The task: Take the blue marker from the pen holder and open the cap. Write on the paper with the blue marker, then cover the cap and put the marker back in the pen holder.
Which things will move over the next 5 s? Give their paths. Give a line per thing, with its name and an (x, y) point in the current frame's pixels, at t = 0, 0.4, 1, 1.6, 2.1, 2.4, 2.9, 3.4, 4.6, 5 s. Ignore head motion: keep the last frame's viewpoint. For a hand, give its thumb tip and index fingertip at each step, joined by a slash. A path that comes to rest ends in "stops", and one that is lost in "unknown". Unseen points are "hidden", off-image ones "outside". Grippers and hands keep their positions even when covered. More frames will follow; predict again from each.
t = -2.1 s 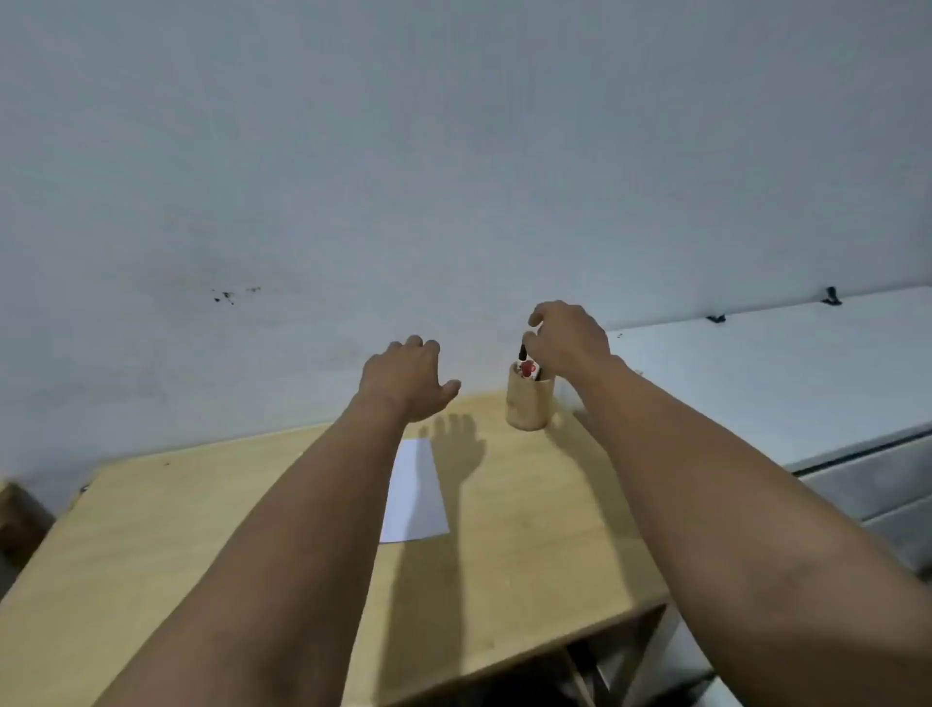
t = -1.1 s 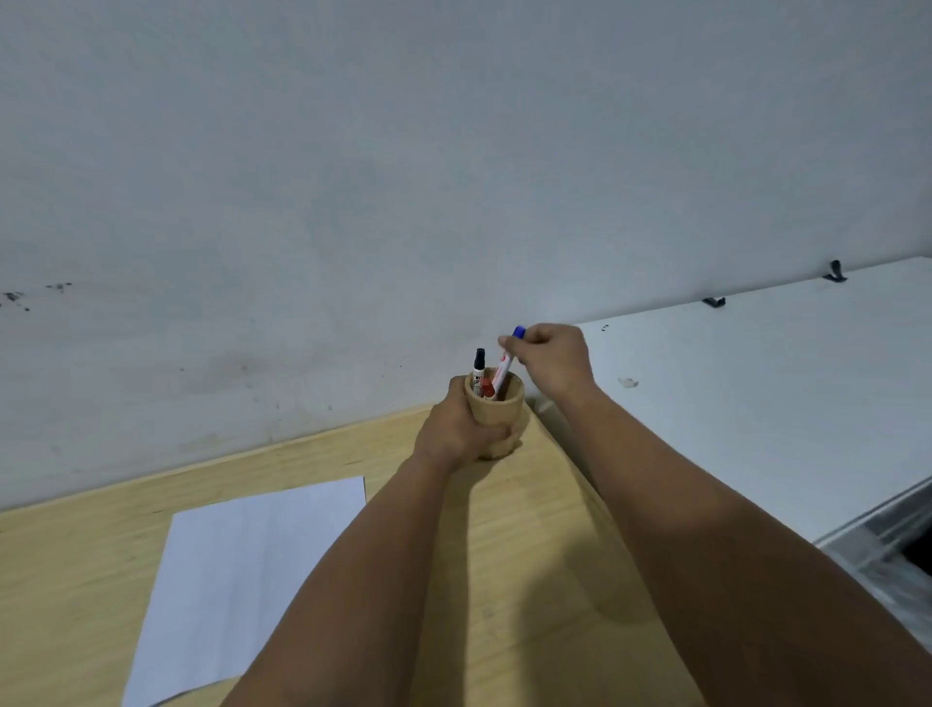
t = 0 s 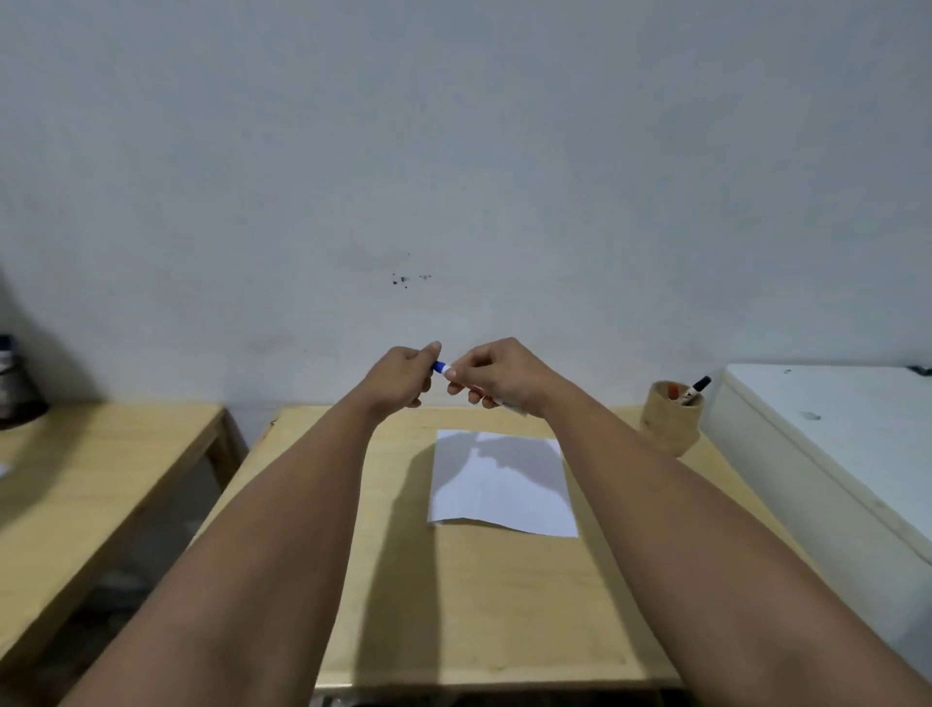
blue marker: (475, 388) (496, 404) (528, 361) (480, 486) (485, 421) (477, 434) (470, 437) (477, 430) (479, 430) (501, 421)
blue marker cap: (438, 367) (375, 392) (387, 420) (398, 445) (398, 445) (398, 445) (398, 445) (398, 445) (431, 408) (467, 406)
left hand: (436, 342)/(436, 380) (373, 373)/(376, 402) (406, 437)/(382, 437) (451, 500)/(451, 482) (449, 502)/(446, 465) (448, 500)/(434, 459) (447, 501)/(423, 459) (447, 502)/(423, 458) (431, 398)/(429, 408) (468, 397)/(466, 404)
right hand: (452, 375)/(454, 384) (492, 409)/(495, 410) (502, 383)/(497, 371) (463, 484)/(464, 465) (465, 408)/(457, 411) (451, 423)/(449, 439) (447, 430)/(448, 449) (448, 418)/(451, 434) (489, 438)/(483, 427) (511, 434)/(505, 421)

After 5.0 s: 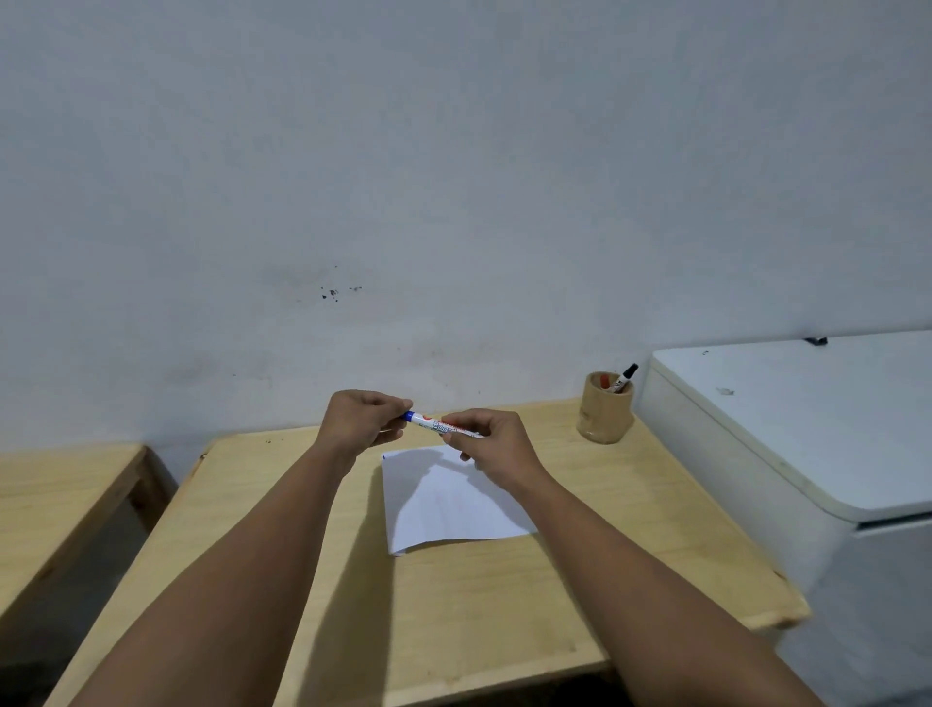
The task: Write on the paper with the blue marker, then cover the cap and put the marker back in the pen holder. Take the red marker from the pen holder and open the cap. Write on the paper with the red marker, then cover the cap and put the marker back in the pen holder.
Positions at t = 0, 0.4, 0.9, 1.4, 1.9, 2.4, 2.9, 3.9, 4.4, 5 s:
blue marker: (444, 427) (544, 377) (603, 357) (604, 376) stops
blue marker cap: (408, 415) (533, 355) (609, 335) (609, 361) stops
red marker: (604, 386) (604, 386) (604, 386) (603, 383) (587, 342) (434, 418) (451, 416) (424, 435) (419, 444) (415, 444)
red marker cap: (604, 382) (604, 382) (604, 382) (607, 379) (597, 289) hidden hidden (328, 474) stops
left hand: (408, 407)/(407, 414) (527, 344)/(524, 360) (616, 414)/(575, 365) (624, 418)/(595, 384) (552, 352)/(536, 338) (397, 361)/(384, 410) (347, 454)/(320, 471) (416, 511)/(392, 475) (404, 524)/(375, 476) (403, 525)/(375, 476)
right hand: (454, 439)/(448, 426) (551, 398)/(550, 391) (610, 363)/(609, 358) (603, 386)/(612, 393) (585, 297)/(586, 313) (402, 404)/(399, 409) (449, 401)/(434, 392) (402, 434)/(400, 450) (396, 442)/(397, 461) (394, 447)/(398, 464)

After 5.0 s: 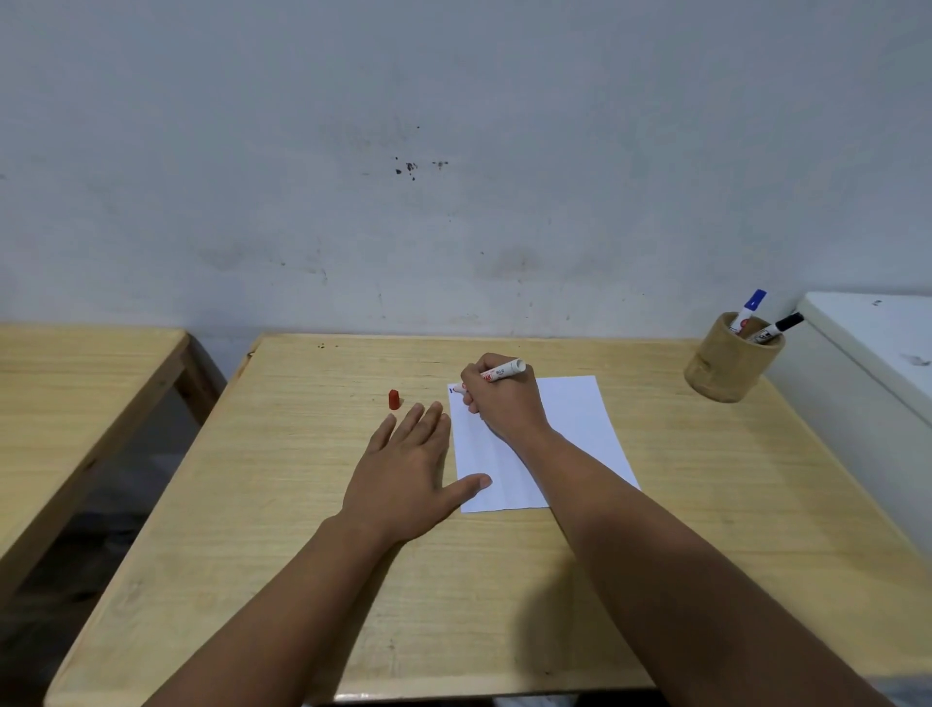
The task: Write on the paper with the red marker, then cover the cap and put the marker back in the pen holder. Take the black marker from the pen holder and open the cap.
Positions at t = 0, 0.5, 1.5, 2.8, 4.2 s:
red marker: (494, 373) (544, 327) (547, 375) (734, 323) (734, 323)
red marker cap: (393, 399) (393, 399) (500, 355) (738, 301) (738, 301)
black marker: (769, 332) (769, 332) (769, 332) (769, 332) (506, 338)
black marker cap: (789, 322) (789, 322) (789, 322) hidden (469, 319)
left hand: (482, 472)/(447, 406) (486, 468)/(451, 416) (494, 342)/(501, 346) (768, 376)/(734, 326) (465, 278)/(466, 343)
right hand: (470, 375)/(472, 394) (544, 300)/(518, 313) (564, 389)/(558, 372) (805, 293)/(805, 279) (484, 329)/(478, 336)

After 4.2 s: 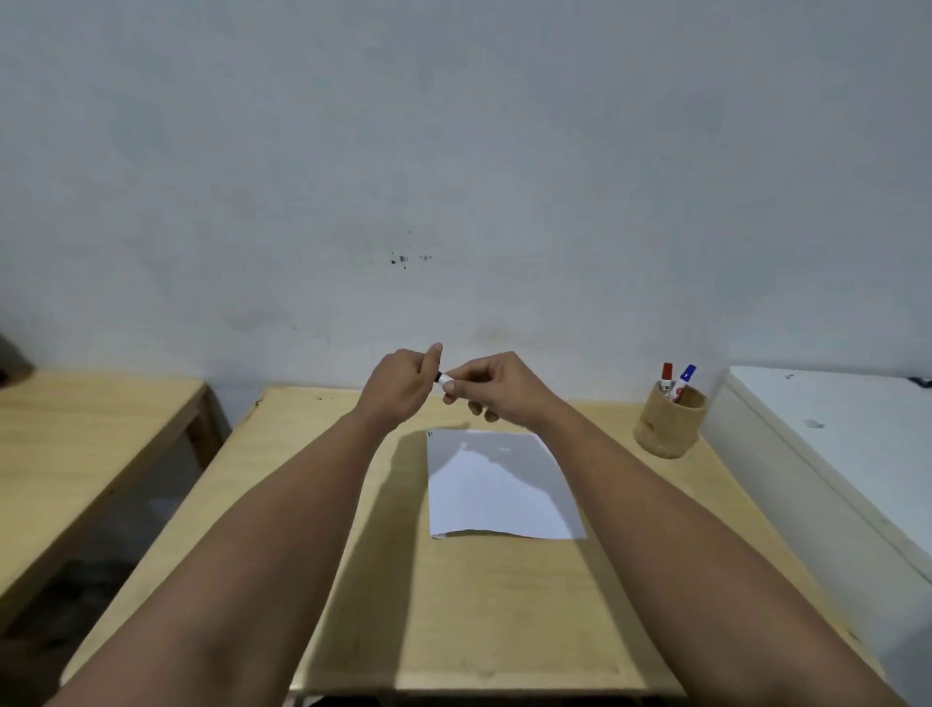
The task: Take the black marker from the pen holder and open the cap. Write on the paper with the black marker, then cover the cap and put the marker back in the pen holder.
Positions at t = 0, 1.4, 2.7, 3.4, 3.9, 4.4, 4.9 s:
black marker: (469, 392) (471, 413) (496, 401) (514, 422) (531, 414) (550, 414) (639, 378)
black marker cap: (438, 376) (390, 440) (390, 440) (419, 424) (480, 391) (510, 395) (639, 344)
left hand: (438, 345)/(437, 396) (453, 507)/(442, 466) (448, 509)/(420, 460) (417, 419)/(420, 420) (474, 383)/(477, 386) (502, 388)/(506, 390) (635, 346)/(626, 347)
right hand: (450, 384)/(446, 390) (446, 413)/(449, 423) (466, 383)/(476, 400) (521, 435)/(527, 424) (536, 426)/(530, 413) (556, 424)/(553, 412) (637, 388)/(633, 378)

